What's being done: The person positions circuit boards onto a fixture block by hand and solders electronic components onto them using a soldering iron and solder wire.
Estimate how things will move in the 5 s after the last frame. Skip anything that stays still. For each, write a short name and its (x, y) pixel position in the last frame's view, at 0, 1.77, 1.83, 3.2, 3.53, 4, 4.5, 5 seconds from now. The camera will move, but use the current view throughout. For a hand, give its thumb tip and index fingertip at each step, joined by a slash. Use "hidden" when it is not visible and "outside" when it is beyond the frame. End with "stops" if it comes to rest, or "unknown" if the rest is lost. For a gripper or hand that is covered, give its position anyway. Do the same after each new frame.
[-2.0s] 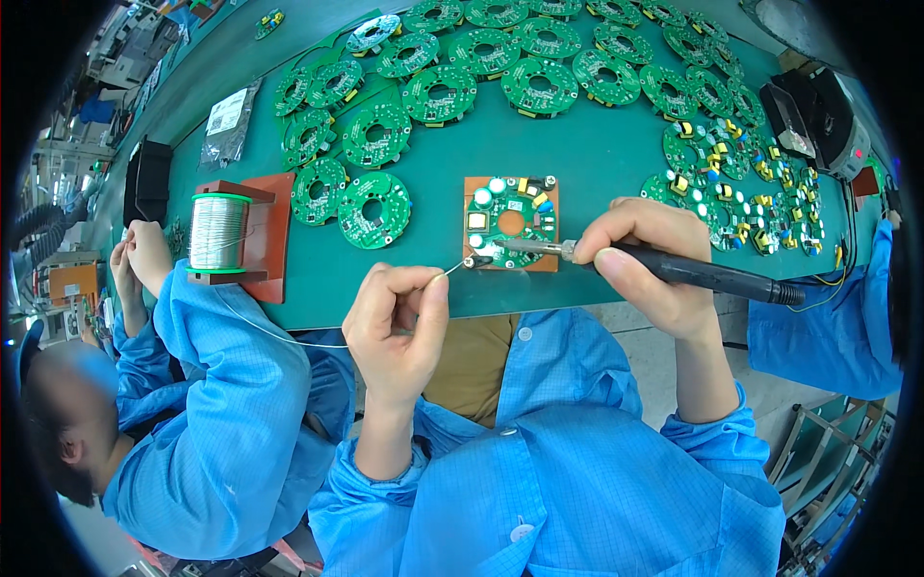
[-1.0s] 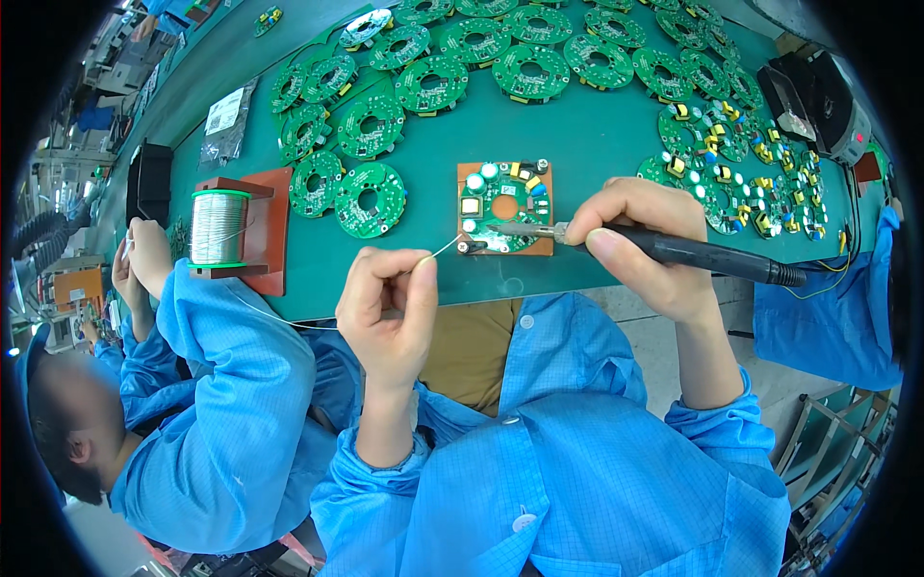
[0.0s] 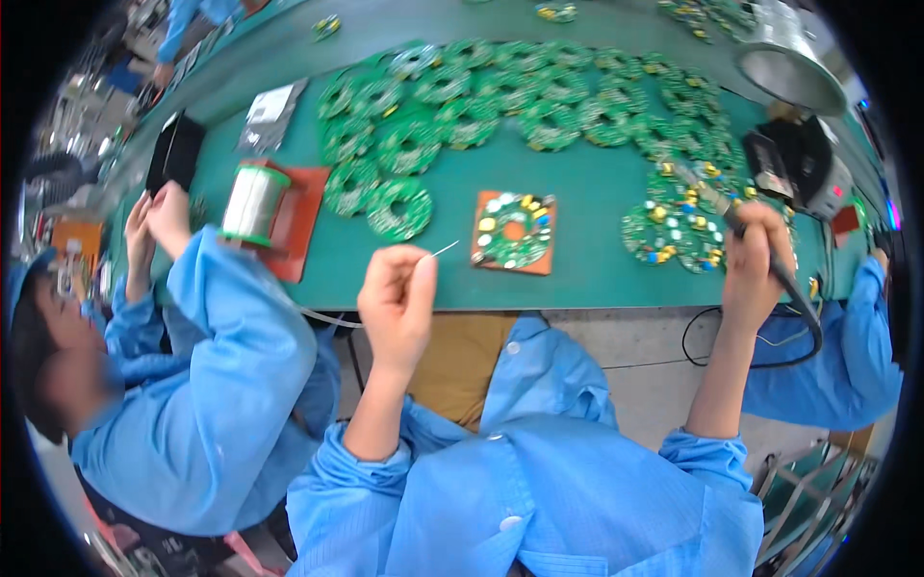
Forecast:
black-handled soldering iron: (745, 234) (636, 241) (638, 245) (620, 271) (613, 280) (624, 268) (809, 226) (727, 177)
strand of solder wire: (435, 255) (435, 247) (440, 247) hidden (450, 266) (447, 268) (444, 269) (453, 252)
left hand: (426, 261)/(421, 261) (440, 248)/(437, 256) (445, 252)/(442, 257) unknown
right hand: (744, 221)/(737, 209) (642, 222)/(625, 226) (643, 222)/(625, 227) (611, 260)/(600, 257) (597, 274)/(588, 267) (637, 270)/(621, 263) (796, 213)/(803, 201) (721, 173)/(722, 157)

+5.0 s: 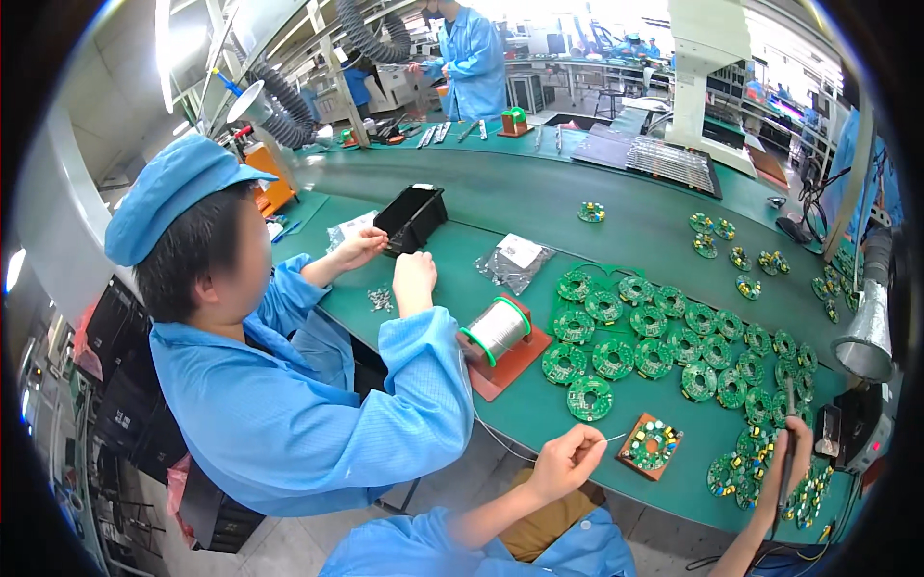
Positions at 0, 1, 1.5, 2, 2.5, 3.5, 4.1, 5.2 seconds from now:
black-handled soldering iron: (790, 440) (712, 485) (698, 485) (694, 488) (692, 490) (716, 435) (700, 445) (729, 448)
strand of solder wire: (606, 440) (598, 451) (593, 458) (596, 457) (596, 456) (515, 455) stops
left hand: (600, 445)/(598, 444) (593, 450)/(591, 449) (593, 451)/(590, 449) (595, 451)/(591, 448) (596, 450)/(592, 447) (609, 477)/(623, 460) (621, 475)/(631, 429) (630, 474)/(635, 426)
right hand: (787, 436)/(792, 424) (714, 475)/(705, 481) (706, 478)/(693, 483) (698, 482)/(688, 484) (700, 484)/(689, 484) (706, 437)/(714, 419) (673, 448)/(689, 436) (669, 461)/(706, 449)

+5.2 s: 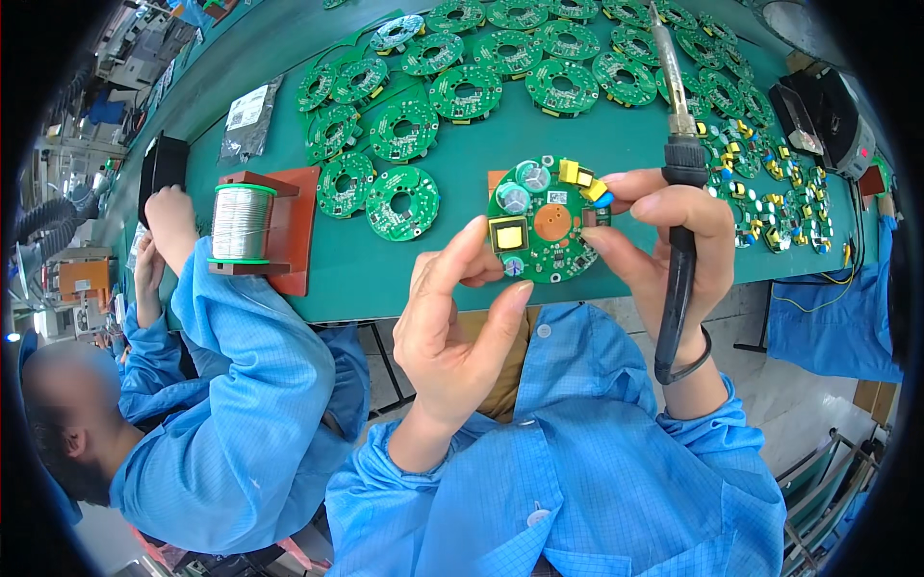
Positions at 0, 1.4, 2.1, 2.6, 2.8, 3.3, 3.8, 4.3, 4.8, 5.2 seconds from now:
black-handled soldering iron: (684, 180) (605, 192) (657, 184) (656, 174) (657, 176) (647, 190) (620, 177) (596, 177) (595, 180) (589, 166)
round green circuit board: (552, 222) (534, 217) (555, 197) (556, 191) (557, 186) (548, 205) (538, 208) (539, 212) stops
left hand: (527, 287)/(473, 218) (513, 265)/(486, 220) (536, 251)/(507, 188) (534, 236)/(509, 189) (541, 233)/(513, 186) (558, 256)/(506, 187) (551, 243)/(501, 195) (541, 271)/(529, 251) (528, 253)/(512, 239) (552, 252)/(540, 200)
right hand: (583, 236)/(639, 199) (564, 224)/(581, 199) (589, 176)/(605, 143) (589, 167)/(609, 135) (593, 172)/(608, 139) (593, 197)/(608, 169) (578, 201)/(582, 167) (570, 200)/(566, 168) (567, 217)/(570, 182) (562, 180)/(566, 157)

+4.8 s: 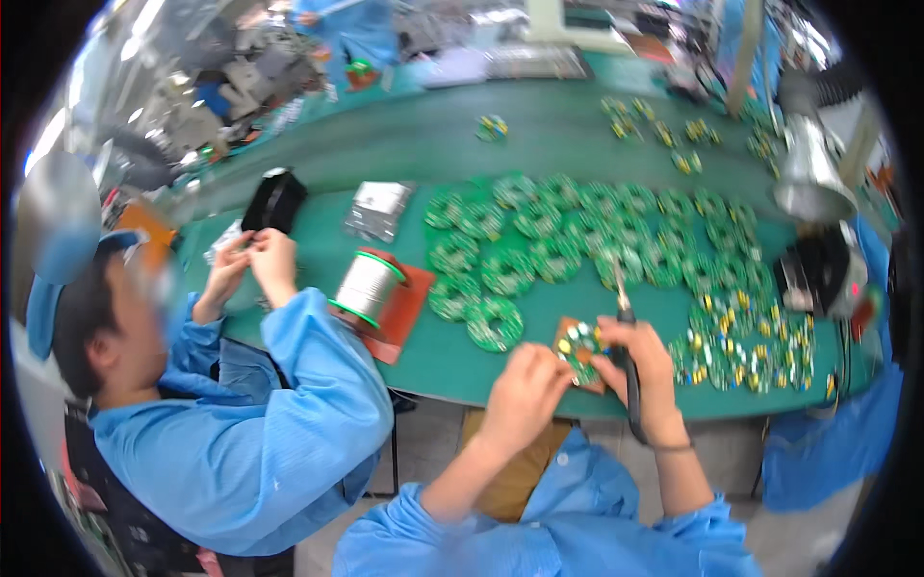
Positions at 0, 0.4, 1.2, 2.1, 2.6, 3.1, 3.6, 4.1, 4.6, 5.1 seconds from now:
black-handled soldering iron: (627, 335) (624, 325) (817, 318) (668, 383) (648, 385) stops
strand of solder wire: (448, 407) (448, 407) (448, 407) (448, 407) (526, 429) (546, 437) (536, 416) (533, 402) (551, 370) (555, 368)
left hand: (570, 379)/(563, 366) (587, 382)/(588, 343) (591, 391)/(587, 346) (513, 432)/(516, 415) (525, 443)/(529, 421) (542, 453)/(547, 440) (531, 427)/(529, 417) (528, 409)/(525, 402) (546, 382)/(542, 377) (550, 380)/(545, 378)
right hand: (602, 358)/(611, 334) (605, 332)/(611, 317) (815, 309)/(823, 295) (683, 382)/(670, 378) (657, 388)/(647, 384) (662, 380)/(651, 380) (656, 380)/(646, 380) (671, 385)/(659, 383) (666, 377)/(653, 379) (661, 378)/(651, 381)

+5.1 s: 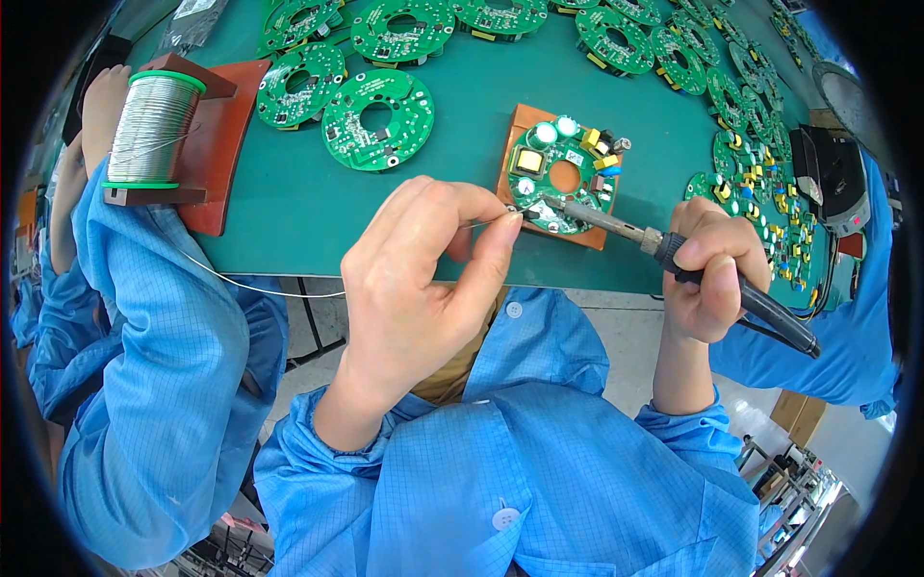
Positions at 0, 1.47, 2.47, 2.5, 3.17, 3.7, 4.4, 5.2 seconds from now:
black-handled soldering iron: (687, 260) (702, 166) (684, 171) (690, 166) (720, 207) (688, 220) (701, 209) (694, 215)
strand of solder wire: (517, 212) (278, 317) stops
round green circuit board: (564, 176) (564, 176) (573, 161) (577, 158) (574, 135) (562, 63) (566, 76) (571, 74)
left hand: (501, 225)/(491, 224) (510, 257)/(511, 228) (511, 196)/(500, 134) (514, 194)/(501, 131) (505, 199)/(546, 199) (514, 85)/(535, 59) (503, 81)/(526, 68) unknown
right hand: (720, 266)/(688, 254) (672, 171)/(680, 130) (604, 175)/(665, 145) (606, 176)/(672, 149) (648, 214)/(700, 206) (647, 218)/(679, 207) (662, 214)/(680, 210) (665, 211)/(677, 203)

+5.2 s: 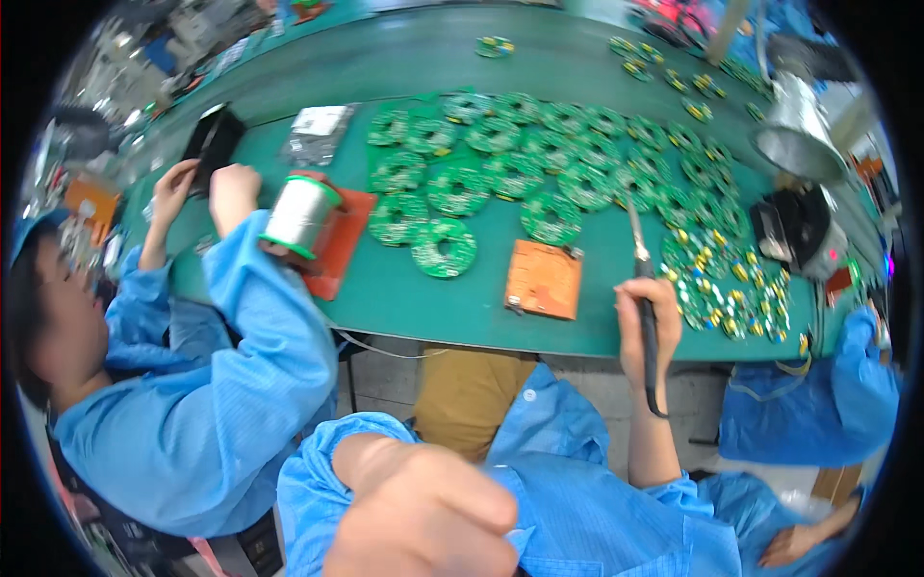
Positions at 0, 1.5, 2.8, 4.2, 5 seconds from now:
black-handled soldering iron: (645, 296) (642, 320) (630, 321) (649, 342) (662, 306)
small electronic component: hidden hidden hidden (622, 234) (541, 248)
left hand: outside (216, 161)/(212, 154) (207, 183)/(210, 179) (607, 238)/(615, 228) (533, 247)/(533, 229)
right hand: (625, 298)/(630, 290) (627, 313)/(626, 311) (615, 318)/(612, 316) (611, 363)/(623, 352) (640, 314)/(647, 310)

